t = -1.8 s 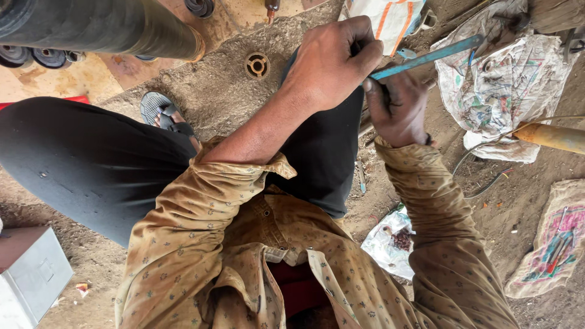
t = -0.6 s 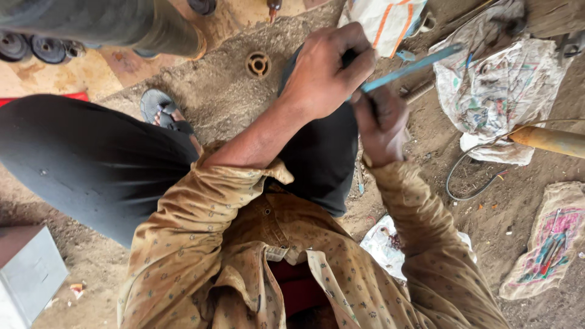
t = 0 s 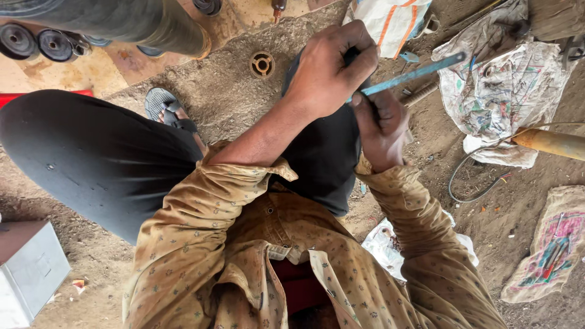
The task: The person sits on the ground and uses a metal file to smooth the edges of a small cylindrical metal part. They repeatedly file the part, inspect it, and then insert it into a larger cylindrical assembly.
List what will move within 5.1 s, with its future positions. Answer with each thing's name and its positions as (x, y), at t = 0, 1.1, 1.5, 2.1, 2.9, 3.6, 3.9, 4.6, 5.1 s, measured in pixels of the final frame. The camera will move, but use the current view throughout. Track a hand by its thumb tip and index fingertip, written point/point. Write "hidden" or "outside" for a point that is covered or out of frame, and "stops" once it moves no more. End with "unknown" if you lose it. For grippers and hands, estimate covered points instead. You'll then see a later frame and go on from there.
blue hacksaw blade: (407, 78) (427, 57) (411, 69) (411, 70) (409, 92) (428, 68) (445, 59) (442, 55) (431, 65)
small black cylindrical pump part: (352, 58) (359, 48) (354, 53) (351, 57) (355, 52) (356, 66) (357, 79) (360, 69) (357, 68)
left hand: (368, 54)/(362, 62) (377, 43)/(370, 51) (373, 46)/(365, 53) (373, 51)/(364, 55) (374, 48)/(366, 52) (375, 88)/(369, 35) (370, 63)/(379, 54) (383, 56)/(376, 56) (379, 65)/(374, 66)
right hand: (355, 97)/(359, 101) (381, 80)/(384, 78) (364, 89)/(368, 88) (359, 92)/(365, 98) (365, 107)/(360, 115) (374, 88)/(374, 93) (384, 78)/(389, 84) (385, 78)/(390, 76) (377, 81)/(381, 82)

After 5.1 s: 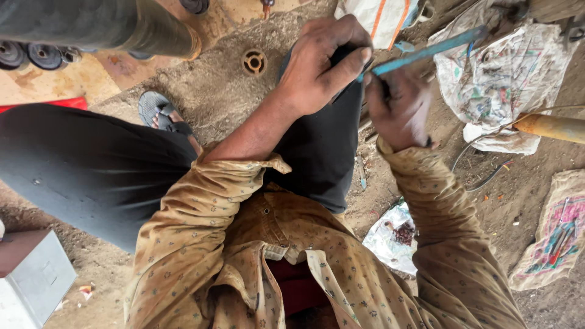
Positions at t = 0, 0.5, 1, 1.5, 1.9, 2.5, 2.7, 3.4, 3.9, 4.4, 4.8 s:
blue hacksaw blade: (422, 54) (405, 66) (403, 75) (396, 75) (402, 65) (422, 76) (409, 75) (432, 40) (440, 37) (422, 55) (411, 63)
small black cylindrical pump part: (346, 60) (344, 60) (343, 61) (343, 61) (343, 58) (347, 70) (350, 62) (363, 54) (360, 53) (355, 54) (352, 56)
left hand: (367, 56)/(362, 57) (368, 60)/(362, 57) (368, 54)/(363, 54) (365, 58)/(363, 56) (367, 59)/(364, 57) (366, 45)/(358, 50) (367, 49)/(358, 58) (367, 34)/(373, 37) (372, 44)/(374, 52) (367, 44)/(369, 51) (360, 47)/(367, 56)
right hand: (368, 73)/(372, 74) (357, 86)/(363, 87) (351, 91)/(356, 95) (349, 93)/(353, 85) (350, 90)/(353, 86) (363, 92)/(361, 96) (358, 92)/(364, 87) (378, 57)/(383, 58) (384, 64)/(385, 60) (365, 73)/(372, 76) (353, 83)/(357, 84)

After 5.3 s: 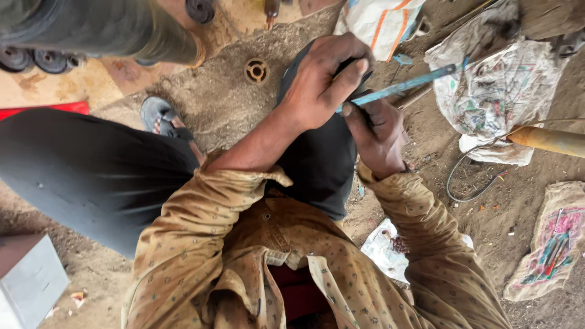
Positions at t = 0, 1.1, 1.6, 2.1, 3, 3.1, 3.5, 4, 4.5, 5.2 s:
blue hacksaw blade: (397, 89) (429, 84) (416, 76) (423, 62) (391, 90) (411, 76) (400, 82) (433, 80) (413, 72) (376, 80)
small black cylindrical pump part: (349, 73) (353, 68) (360, 100) (356, 86) (354, 86) (356, 85) (357, 84) (361, 74) (363, 69) (353, 83)
left hand: (365, 63)/(370, 64) (369, 63)/(360, 73) (375, 101)/(377, 75) (354, 66)/(369, 63) (348, 77)/(367, 68) (349, 79)/(367, 68) (354, 78)/(371, 69) (367, 59)/(369, 65) (377, 62)/(374, 67) (366, 56)/(370, 58)
right hand: (349, 101)/(353, 94) (376, 99)/(381, 99) (364, 98)/(373, 94) (369, 89)/(373, 89) (348, 109)/(349, 103) (354, 103)/(356, 95) (352, 105)/(353, 100) (378, 89)/(383, 92) (366, 95)/(372, 93) (362, 99)/(370, 86)

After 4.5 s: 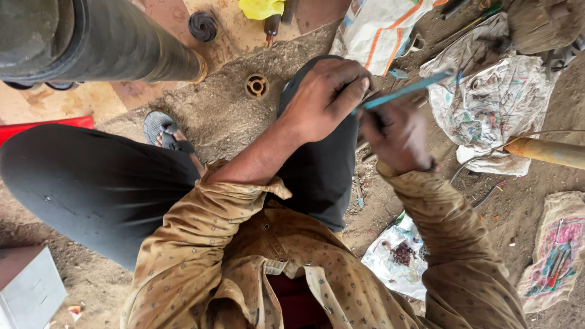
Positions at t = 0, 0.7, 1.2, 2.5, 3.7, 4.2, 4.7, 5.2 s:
blue hacksaw blade: (404, 91) (369, 98) (360, 93) outside outside (396, 124) (393, 123) (385, 122)
small black cylindrical pump part: (355, 90) (347, 101) (338, 91) (354, 104) (365, 101) (386, 127) (386, 121) (369, 103)
left hand: (368, 83)/(366, 87) (358, 77)/(362, 78) (346, 73)/(351, 81) (376, 80)/(383, 75) (387, 61)/(397, 53) (405, 88)/(425, 67) (392, 81)/(408, 62) (379, 55)/(398, 23)
right hand: (360, 113)/(365, 111) (356, 116)/(363, 104) (336, 120)/(342, 111) unknown

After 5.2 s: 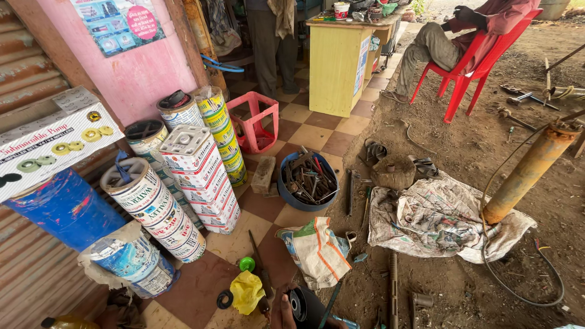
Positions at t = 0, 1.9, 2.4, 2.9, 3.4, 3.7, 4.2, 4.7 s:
blue hacksaw blade: (330, 305) (347, 277) (425, 199) (368, 262) (339, 288) (342, 289) (351, 276) (344, 294)
small black cylindrical pump part: (303, 306) (296, 302) (323, 317) (303, 313) (306, 317) (304, 320) (294, 326) (297, 317)
left hand: (285, 285)/(282, 267) (322, 292)/(320, 285) (332, 313)/(325, 300) (297, 300)/(306, 294) (317, 312)/(313, 309) (317, 314)/(315, 311) (290, 307)/(293, 307) (284, 307)/(291, 298)
right hand: (307, 300)/(307, 293) (328, 272)/(324, 274) (433, 203)/(424, 200) (356, 272)/(353, 272) (325, 306)/(324, 310) (324, 311)/(324, 314) (332, 294)/(330, 295) (330, 316)/(329, 316)

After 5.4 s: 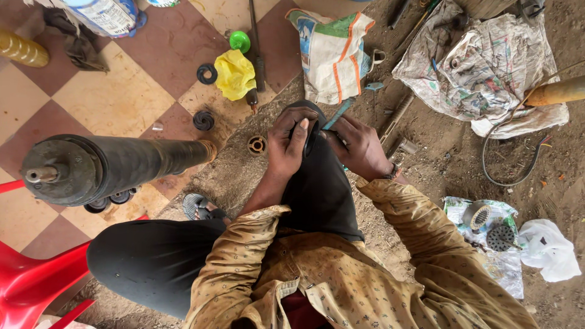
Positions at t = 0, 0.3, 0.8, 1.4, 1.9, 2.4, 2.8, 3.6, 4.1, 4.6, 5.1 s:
blue hacksaw blade: (335, 117) (339, 107) (337, 111) (337, 117) (330, 121) (339, 124) (340, 125) (347, 114) (346, 124) (346, 140) (341, 135)
small black cylindrical pump part: (310, 135) (306, 137) (306, 136) (305, 136) (299, 139) (301, 138) (302, 140) (305, 132) (303, 136) (300, 143) (299, 143)
right hand: (325, 135)/(326, 123) (323, 136)/(325, 125) (322, 134)/(321, 124) (322, 141)/(327, 136) (314, 151)/(314, 143) (316, 149)/(319, 143) (316, 152)/(318, 147) (323, 133)/(324, 127) (318, 152)/(320, 146) (317, 158)/(318, 156) (316, 160)/(318, 158)

